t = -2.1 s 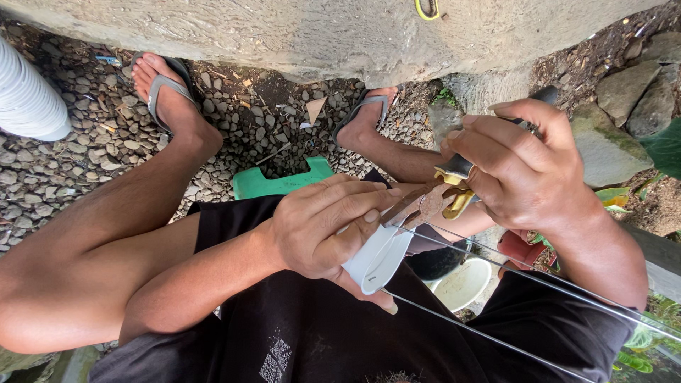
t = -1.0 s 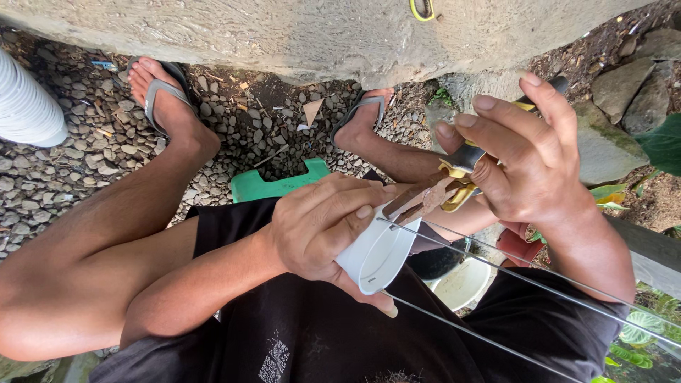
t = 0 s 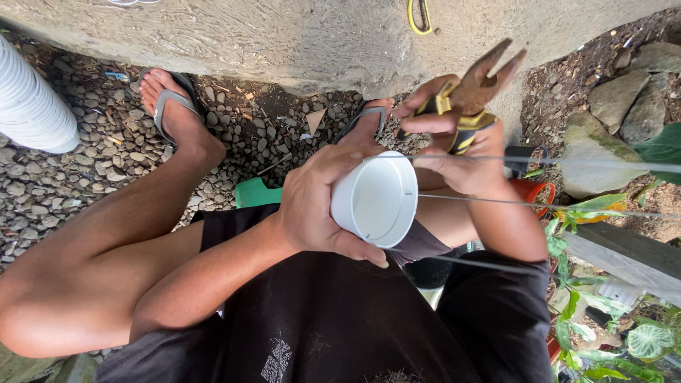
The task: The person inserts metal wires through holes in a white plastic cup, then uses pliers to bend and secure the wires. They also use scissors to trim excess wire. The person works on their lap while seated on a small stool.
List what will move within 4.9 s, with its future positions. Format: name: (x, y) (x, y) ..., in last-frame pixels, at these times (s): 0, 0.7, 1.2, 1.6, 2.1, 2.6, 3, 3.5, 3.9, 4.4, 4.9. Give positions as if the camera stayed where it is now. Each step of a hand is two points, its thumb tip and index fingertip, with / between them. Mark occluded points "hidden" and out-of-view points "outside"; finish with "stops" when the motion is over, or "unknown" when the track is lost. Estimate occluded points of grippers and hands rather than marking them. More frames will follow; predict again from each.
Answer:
white plastic cup with drainage holes: (375, 200) (374, 204) (374, 212) (374, 212) (375, 221) (377, 216) (370, 199) (371, 201) (369, 202) (373, 221) (375, 233)
rusty pliers with yellow-black handles: (463, 104) (447, 112) (438, 130) (438, 131) (468, 134) (459, 126) (443, 104) (438, 106) (440, 140) (445, 171) (443, 182)
three-strand metal wire hanger: (532, 204) (530, 211) (528, 221) (529, 222) (513, 254) (512, 234) (523, 212) (523, 216) (516, 215) (506, 238) (504, 252)
left hand: (384, 266)/(358, 156) (380, 264)/(363, 158) (385, 271)/(371, 167) (383, 275)/(368, 166) (386, 287)/(371, 178) (386, 280)/(373, 175) (373, 254)/(360, 151) (373, 253)/(363, 154) (377, 270)/(358, 156) (388, 287)/(364, 176) (384, 300)/(366, 192)
right hand: (412, 159)/(407, 130) (398, 164)/(390, 157) (396, 175)/(384, 166) (397, 187)/(385, 172) (412, 206)/(413, 169) (419, 181)/(408, 162) (399, 165)/(399, 156) (395, 165)/(398, 158) (427, 146)/(434, 139) (438, 154)/(448, 151) (446, 160)/(467, 165)

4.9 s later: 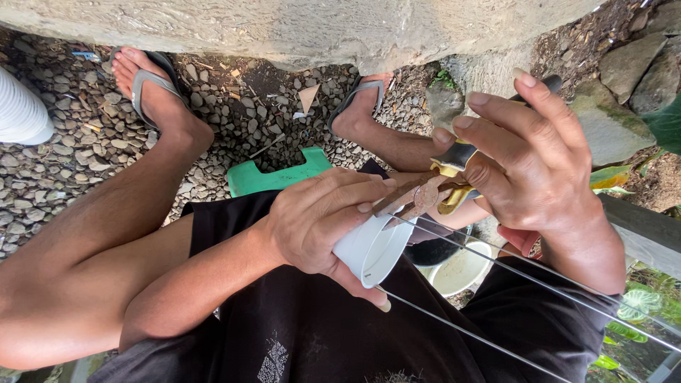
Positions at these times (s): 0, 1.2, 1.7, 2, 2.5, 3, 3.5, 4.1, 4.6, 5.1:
left hand: (386, 314)/(366, 206) (386, 322)/(370, 206) (389, 316)/(372, 206) (388, 319)/(370, 209) (385, 325)/(371, 206) stops
right hand: (454, 156)/(479, 163) (448, 154)/(462, 143) (452, 157)/(466, 149) (449, 158)/(470, 153) (442, 148)/(451, 145) (450, 177)/(451, 154) (448, 174)/(460, 156) (443, 160)/(457, 151) (457, 157)/(475, 142) (462, 156)/(473, 148)

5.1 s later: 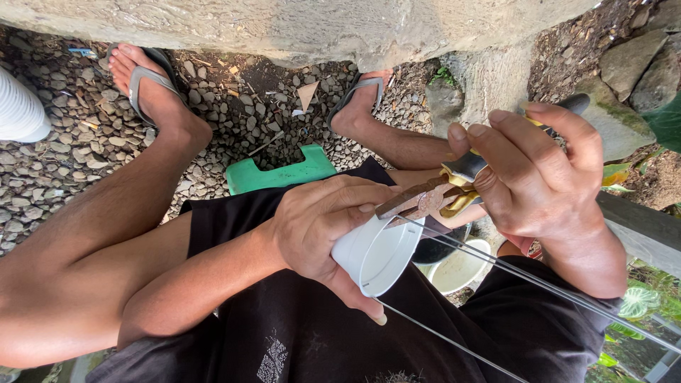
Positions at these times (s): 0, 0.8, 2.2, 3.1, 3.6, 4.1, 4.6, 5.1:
white plastic cup with drainage holes: (378, 252) (377, 251) (372, 233) (305, 160) (279, 139) (297, 132) (308, 129) (323, 152)
rusty pliers with yellow-black handles: (455, 186) (454, 187) (456, 166) (398, 111) (404, 143) (401, 137) (414, 139) (445, 177)
three-strand metal wire hanger: (521, 277) (521, 277) (519, 261) (392, 44) outside outside outside (300, 3)
left hand: (383, 325)/(369, 204) (384, 323)/(370, 208) (386, 295)/(365, 194) (224, 144)/(306, 106) (215, 167)/(237, 105) (340, 197)/(273, 83) (345, 183)/(280, 83) (361, 212)/(329, 107)
right hand: (462, 154)/(473, 146) (462, 168)/(475, 159) (451, 127)/(463, 126) (367, 153)/(338, 111) (352, 189)/(353, 112) (348, 176)/(354, 106) (354, 170)/(368, 107) (392, 196)/(392, 141)

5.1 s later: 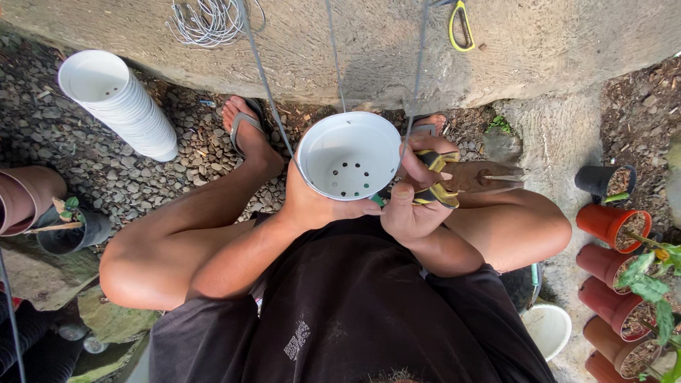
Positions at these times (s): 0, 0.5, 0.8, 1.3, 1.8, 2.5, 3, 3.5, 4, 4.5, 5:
white plastic cup with drainage holes: (348, 156) (349, 161) (359, 164) (363, 187) (363, 194) (368, 200) (368, 181) (368, 171) (373, 183) (372, 197) (377, 206)
rusty pliers with yellow-black handles: (447, 178) (459, 137) (459, 127) (443, 148) (450, 160) (445, 167) (454, 151) (457, 139) (449, 138) (450, 150) (455, 158)
three-strand metal wire hanger: (334, 48) (358, 52) (421, 57) (478, 94) (491, 110) (507, 131) (454, 81) (521, 108) (536, 184) (528, 213) (534, 225)
left hand: (376, 209)/(356, 123) (366, 216)/(353, 131) (371, 220)/(363, 131) (361, 245)/(378, 162) (357, 249)/(378, 178) (365, 251)/(380, 183) (370, 232)/(380, 162) (381, 219)/(367, 135) (395, 214)/(372, 136) (391, 227)/(364, 151) (394, 226)/(368, 155)
right hand: (398, 190)/(402, 147) (426, 141)/(433, 129) (469, 139)/(465, 114) (478, 120)/(451, 95) (487, 142)/(467, 111) (501, 136)/(501, 130) (489, 145)/(479, 122) (478, 156)/(465, 133) (467, 122)/(475, 89) (467, 130)/(468, 115) (470, 138)/(478, 112)

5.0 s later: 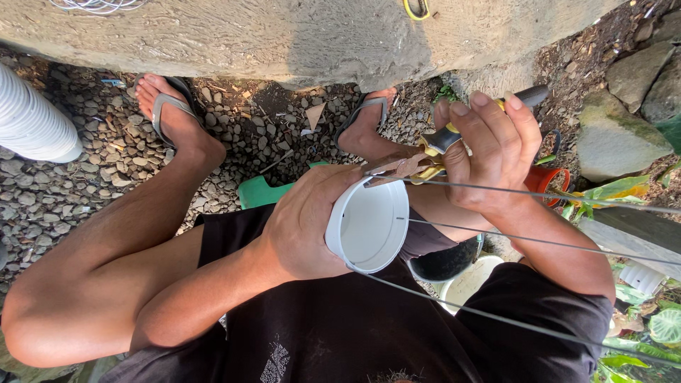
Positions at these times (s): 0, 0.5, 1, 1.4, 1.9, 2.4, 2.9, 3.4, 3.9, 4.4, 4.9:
white plastic cup with drainage holes: (367, 223) (371, 230) (374, 235) (374, 235) (374, 238) (375, 242) (374, 246) (374, 247) stops
rusty pliers with yellow-black handles: (433, 157) (432, 164) (434, 169) (435, 168) (436, 171) (440, 173) (438, 177) (440, 177) (442, 180) stops
three-strand metal wire hanger: (532, 240) (528, 255) (531, 263) (533, 264) (532, 269) (532, 275) (523, 281) (522, 284) (520, 289) stops
left hand: (382, 238)/(356, 172) (388, 238)/(361, 180) (388, 238)/(364, 185) (389, 235)/(365, 187) (390, 243)/(367, 194) (387, 236)/(367, 195) (384, 233)/(369, 199) (384, 232)/(369, 203) (384, 234)/(370, 208) stops
right hand: (447, 135)/(458, 110) (444, 142)/(455, 124) (439, 141)/(456, 123) (442, 145)/(455, 126) (440, 146)/(457, 127) (446, 149)/(457, 130) (443, 149)/(455, 150) (453, 152)/(457, 150) (441, 147)/(457, 160) (448, 156)/(462, 165) (454, 165)/(468, 171)

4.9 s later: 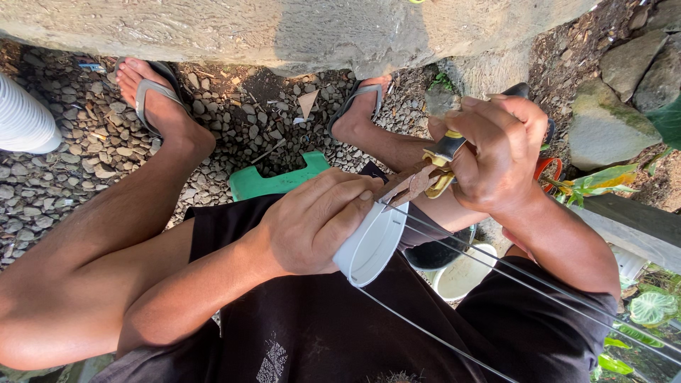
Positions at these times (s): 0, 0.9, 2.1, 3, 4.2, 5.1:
white plastic cup with drainage holes: (372, 242) (371, 243) (373, 213) (372, 216) (373, 240) (375, 242)
rusty pliers with yellow-black handles: (441, 168) (441, 169) (500, 142) (461, 126) (445, 170) (448, 170)
three-strand metal wire hanger: (521, 282) (520, 282) (532, 254) (528, 259) (520, 288) (520, 290)
left hand: (383, 225)/(368, 200) (380, 226)/(366, 201) (381, 211)/(365, 169) (383, 210)/(362, 171) (380, 227)/(370, 191) (383, 221)/(374, 193)
right hand: (451, 150)/(466, 156) (448, 152)/(465, 155) (423, 198)/(429, 169) (431, 131)/(432, 123) (433, 129)/(439, 119) (440, 141)/(452, 132)

